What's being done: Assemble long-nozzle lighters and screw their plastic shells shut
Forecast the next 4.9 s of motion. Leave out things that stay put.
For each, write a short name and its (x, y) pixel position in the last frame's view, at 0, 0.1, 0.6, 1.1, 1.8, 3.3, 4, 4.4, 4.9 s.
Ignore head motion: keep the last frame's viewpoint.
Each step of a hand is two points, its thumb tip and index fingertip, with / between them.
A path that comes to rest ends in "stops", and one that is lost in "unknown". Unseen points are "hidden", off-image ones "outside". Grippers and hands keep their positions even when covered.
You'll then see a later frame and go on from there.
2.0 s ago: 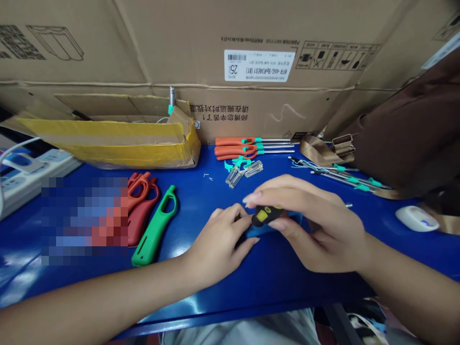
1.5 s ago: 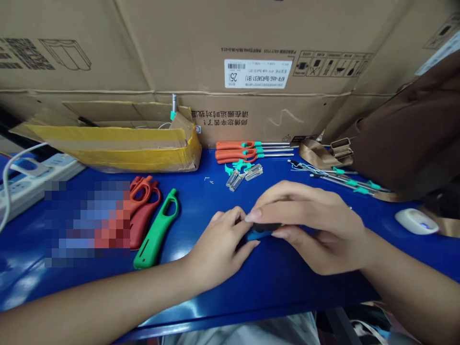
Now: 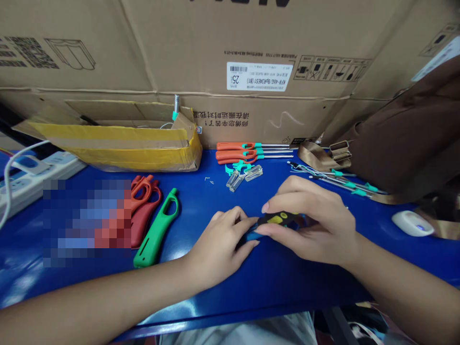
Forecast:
blue long-nozzle lighter: (256, 235) (256, 234) (256, 231) (257, 231) (248, 208) (252, 143) (247, 143) stops
black and yellow screwdriver: (276, 220) (275, 223) (277, 223) (282, 213) (323, 153) (292, 175) (289, 173) (301, 180) (301, 180)
green lighter shell half: (157, 231) (157, 231) (157, 231) (157, 231) (157, 231) (157, 231) (200, 215) (261, 219) (249, 213)
left hand: (256, 239)/(260, 228) (256, 239)/(261, 226) (255, 239)/(261, 226) (257, 241)/(261, 226) (224, 223)/(219, 225) (235, 146)/(231, 144) (193, 233)/(208, 217) (239, 230)/(253, 209) (233, 219)/(241, 208)
right hand: (259, 231)/(259, 215) (264, 237)/(255, 212) (262, 235)/(257, 211) (263, 224)/(261, 208) (320, 152)/(318, 152) (302, 186)/(290, 183) (295, 179)/(287, 177) (255, 216)/(263, 205) (267, 213)/(269, 214)

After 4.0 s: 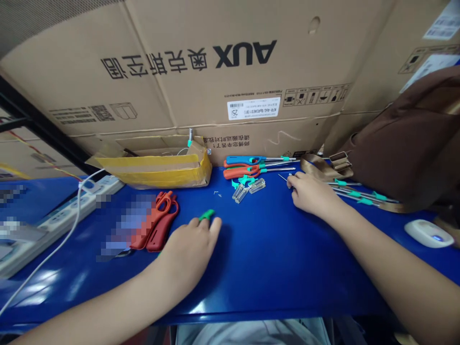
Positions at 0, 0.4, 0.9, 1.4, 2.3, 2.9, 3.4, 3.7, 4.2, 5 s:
black and yellow screwdriver: (290, 184) (298, 191) stops
green lighter shell half: (205, 219) (244, 220) (240, 217) (240, 219) (240, 227) (239, 228) (239, 228) (240, 227) (234, 223) (229, 216)
metal nozzle with wires and igniter: hidden hidden hidden hidden hidden hidden (316, 184) (317, 165) (276, 194) (265, 200)
left hand: (203, 239)/(216, 226) (242, 236)/(254, 217) (238, 227)/(245, 217) (242, 233)/(241, 213) (229, 226)/(243, 216) (244, 241)/(250, 221) (244, 243)/(251, 222) (244, 242)/(251, 222) (236, 237)/(246, 219) (236, 218)/(231, 222)
right hand: (296, 189)/(289, 188) (255, 224)/(264, 214) (268, 222)/(270, 223) (275, 217)/(276, 218) (324, 192)/(319, 176) (326, 187)/(324, 183) (314, 188)/(313, 183) (306, 165)/(315, 175) (275, 198)/(284, 201) (268, 205)/(268, 208)

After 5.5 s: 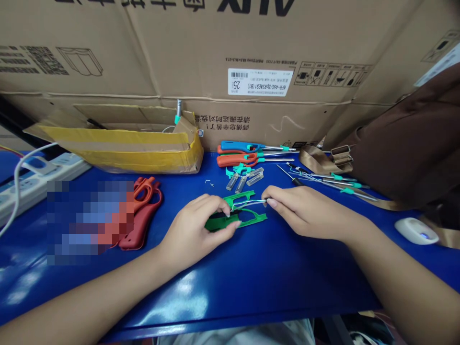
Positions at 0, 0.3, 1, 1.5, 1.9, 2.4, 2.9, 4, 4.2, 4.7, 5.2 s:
green lighter shell half: (236, 222) (238, 223) (238, 222) (238, 221) (230, 226) (235, 216) (237, 215) stops
metal nozzle with wires and igniter: (264, 201) (267, 201) (265, 207) (265, 207) (254, 221) (248, 223) (246, 221) (251, 223) (251, 223) (248, 226) (246, 222)
left hand: (236, 222)/(229, 217) (232, 219)/(235, 214) (233, 217)/(238, 214) (234, 222)/(241, 214) (246, 235)/(244, 218) (242, 231)/(244, 227) (238, 228)/(242, 224) (242, 232)/(242, 225) (242, 232)/(242, 226) (243, 235)/(241, 231) (239, 223)/(241, 234)
right hand: (269, 204)/(270, 210) (269, 208)/(267, 204) (264, 212)/(268, 212) (265, 212)/(266, 210) (259, 212)/(247, 213) (251, 222)/(239, 216) (252, 222)/(248, 219) (254, 224)/(255, 223) (254, 225)/(254, 223) (254, 227)/(251, 226) (252, 225)/(255, 225)

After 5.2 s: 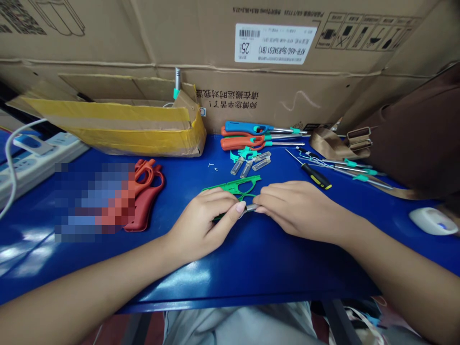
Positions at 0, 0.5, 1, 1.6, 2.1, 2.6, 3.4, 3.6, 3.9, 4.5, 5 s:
green lighter shell half: (245, 198) (238, 207) (243, 206) (242, 206) (240, 205) (240, 205) (240, 204) (242, 209) (248, 220) (246, 218) (243, 213)
metal nozzle with wires and igniter: (252, 207) (268, 195) (271, 196) (275, 201) (273, 196) (272, 198) (268, 199) (269, 205) (275, 220) (274, 218) (273, 210)
left hand: (245, 208)/(247, 219) (241, 214)/(248, 194) (241, 211)/(246, 199) (239, 213)/(246, 202) (237, 211)/(243, 199) (236, 212)/(243, 198) (235, 210)/(243, 198) (236, 214)/(245, 202) (243, 224)/(252, 212) (240, 222)/(249, 209) (238, 216)/(249, 205)
right hand: (258, 211)/(261, 210) (262, 201)/(278, 200) (271, 197)/(279, 198) (277, 196)/(281, 204) (274, 194)/(280, 199) (273, 195)/(281, 198) (267, 196)/(269, 200) (269, 205)/(274, 206) (276, 220)/(283, 220) (274, 219)/(285, 220) (275, 216)/(282, 214)

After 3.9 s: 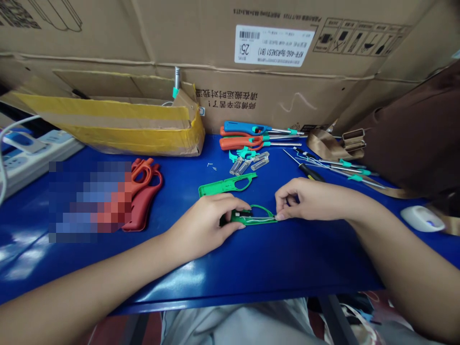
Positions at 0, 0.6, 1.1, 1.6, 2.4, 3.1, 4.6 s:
green lighter shell half: (247, 218) (245, 217) (242, 211) (241, 211) (234, 205) (238, 207) (245, 210)
metal nozzle with wires and igniter: (274, 218) (272, 216) (272, 209) (261, 208) (255, 216) (254, 222) (271, 201)
left hand: (242, 223)/(251, 211) (240, 221)/(248, 208) (237, 215)/(248, 204) (247, 217)/(252, 199) (248, 220)/(251, 217) (251, 228)/(251, 226) (234, 205)/(242, 202)
right hand: (275, 218)/(281, 219) (273, 218)/(283, 218) (274, 214)/(281, 213) (264, 210)/(265, 219) (261, 218)/(257, 224) (262, 221)/(256, 224) (279, 202)/(266, 205)

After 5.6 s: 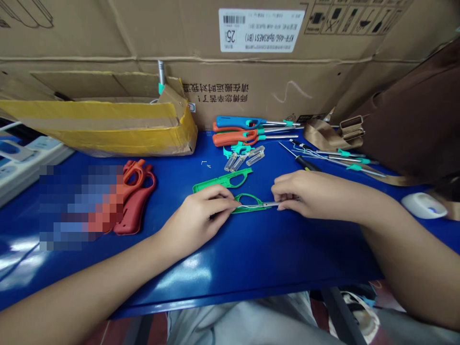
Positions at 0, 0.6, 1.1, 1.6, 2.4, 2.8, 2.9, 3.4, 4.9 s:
green lighter shell half: (244, 206) (242, 207) (239, 205) (231, 205) (232, 208) (232, 207) (232, 207) (234, 207) (245, 208)
metal nozzle with wires and igniter: (270, 204) (263, 207) (263, 205) (244, 204) (245, 205) (246, 204) (246, 204) (255, 204) (281, 203)
left hand: (232, 208)/(244, 209) (232, 208)/(242, 209) (231, 204)/(241, 191) (232, 202)/(241, 192) (239, 213)/(245, 195) (234, 213)/(242, 195) (233, 213)/(243, 195) (234, 214)/(244, 196) (238, 216)/(249, 202)
right hand: (283, 204)/(287, 209) (263, 209)/(278, 207) (264, 206)/(272, 206) (248, 205)/(243, 200) (248, 204)/(239, 203) (249, 203)/(240, 202) (250, 202)/(241, 202) (257, 198)/(243, 200) (254, 172)/(246, 151)

